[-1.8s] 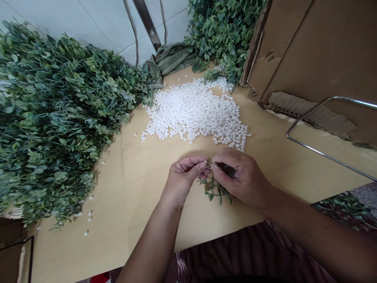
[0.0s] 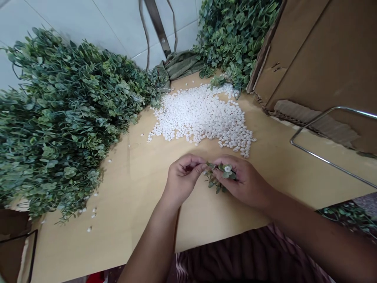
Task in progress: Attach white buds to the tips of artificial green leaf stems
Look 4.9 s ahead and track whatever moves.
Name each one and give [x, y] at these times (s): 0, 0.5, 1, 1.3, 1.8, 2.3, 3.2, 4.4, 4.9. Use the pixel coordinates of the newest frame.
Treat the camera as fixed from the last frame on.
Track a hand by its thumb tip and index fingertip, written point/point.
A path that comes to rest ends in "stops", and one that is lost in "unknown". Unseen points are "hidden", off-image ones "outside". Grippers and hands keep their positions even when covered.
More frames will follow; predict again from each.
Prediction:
green leaf sprig: [219, 177] [222, 174] [225, 171] [226, 175] [227, 173] [228, 172] stops
small white bud: [227, 169] [230, 167] [235, 164] [234, 168] [237, 164] [240, 161] [241, 160] [244, 156] [244, 155]
small white bud: hidden hidden [193, 147] [208, 160] hidden hidden hidden hidden hidden
left hand: [210, 166]/[207, 168] [189, 141]/[192, 140] [197, 149]/[192, 149] [211, 163]/[207, 160] [215, 163]/[213, 157] [215, 163]/[213, 158] [216, 162]/[214, 158] [213, 156]/[213, 161] [214, 156]/[213, 161]
right hand: [215, 171]/[213, 173] [219, 168]/[218, 172] [219, 163]/[219, 168] [218, 168]/[215, 170] [218, 165]/[215, 171] [219, 163]/[218, 171] [219, 162]/[220, 169] stops

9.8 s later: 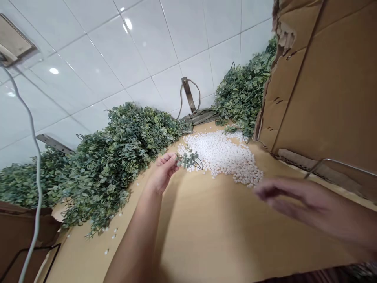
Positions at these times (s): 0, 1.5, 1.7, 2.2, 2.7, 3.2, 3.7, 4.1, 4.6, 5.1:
green leaf sprig: [190, 160] [220, 203] [220, 203] [220, 200] [220, 193] [220, 191] [220, 193] [221, 194] stops
left hand: [180, 157]/[178, 158] [204, 174]/[209, 172] [205, 173]/[210, 172] [208, 173]/[209, 173] [211, 172]/[211, 170] [213, 173]/[211, 171] stops
right hand: [254, 193]/[247, 196] [211, 186]/[219, 193] [211, 185]/[219, 191] [210, 180]/[219, 188] [211, 176]/[215, 184] stops

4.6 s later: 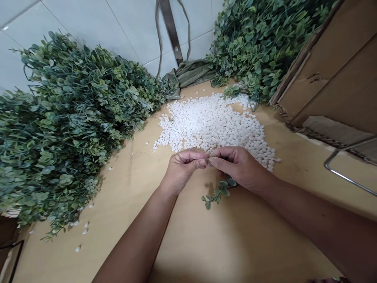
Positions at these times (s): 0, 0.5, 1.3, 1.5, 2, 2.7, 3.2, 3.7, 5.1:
green leaf sprig: [219, 188] [219, 190] [218, 188] [217, 186] [215, 184] [213, 173] [208, 175] [208, 175] [213, 170]
left hand: [210, 162]/[208, 159] [206, 160]/[206, 157] [208, 159]/[206, 156] [208, 158]/[207, 155] [213, 157]/[211, 153] [209, 175]/[205, 179] [191, 157]/[191, 160] [183, 149]/[188, 149] [208, 160]/[206, 155]
right hand: [208, 162]/[212, 171] [208, 162]/[209, 171] [208, 161]/[211, 170] [208, 160]/[210, 168] [207, 159]/[209, 166] [203, 172]/[208, 165] [205, 171]/[214, 178] [203, 170]/[212, 178] [211, 162]/[213, 172]

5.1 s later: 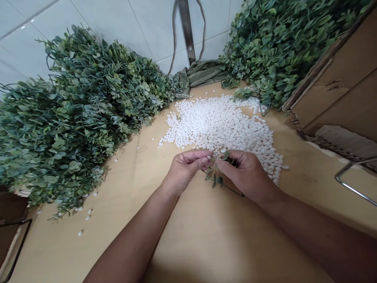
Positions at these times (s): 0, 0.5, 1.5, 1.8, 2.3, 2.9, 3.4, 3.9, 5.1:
green leaf sprig: [218, 171] [216, 172] [214, 172] [217, 182] [221, 187] [235, 198] [234, 194] [239, 199] [237, 204]
left hand: [214, 160]/[212, 155] [216, 161]/[215, 159] [207, 164]/[204, 166] [207, 174]/[205, 172] [213, 168]/[209, 165] [193, 150]/[197, 147] [209, 158]/[208, 152] [210, 162]/[208, 157] [213, 166]/[209, 162]
right hand: [216, 162]/[218, 172] [216, 165]/[221, 174] [221, 182]/[214, 184] [216, 165]/[219, 168] [208, 166]/[205, 167] [212, 171]/[213, 181] [211, 167]/[211, 173] [212, 163]/[211, 170] [214, 166]/[215, 174]

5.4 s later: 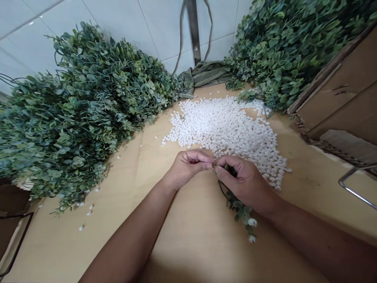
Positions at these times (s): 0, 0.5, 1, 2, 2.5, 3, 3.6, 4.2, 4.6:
green leaf sprig: [240, 205] [241, 202] [240, 204] [247, 210] hidden hidden hidden hidden hidden
green leaf sprig: hidden hidden hidden hidden hidden hidden [149, 97] [225, 188] [227, 199]
left hand: [218, 167]/[213, 164] [214, 163]/[213, 160] [214, 165]/[214, 163] [209, 154]/[210, 155] [216, 162]/[216, 162] [214, 162]/[217, 164] [206, 156]/[212, 160] [216, 160]/[214, 161] [186, 143]/[188, 141]

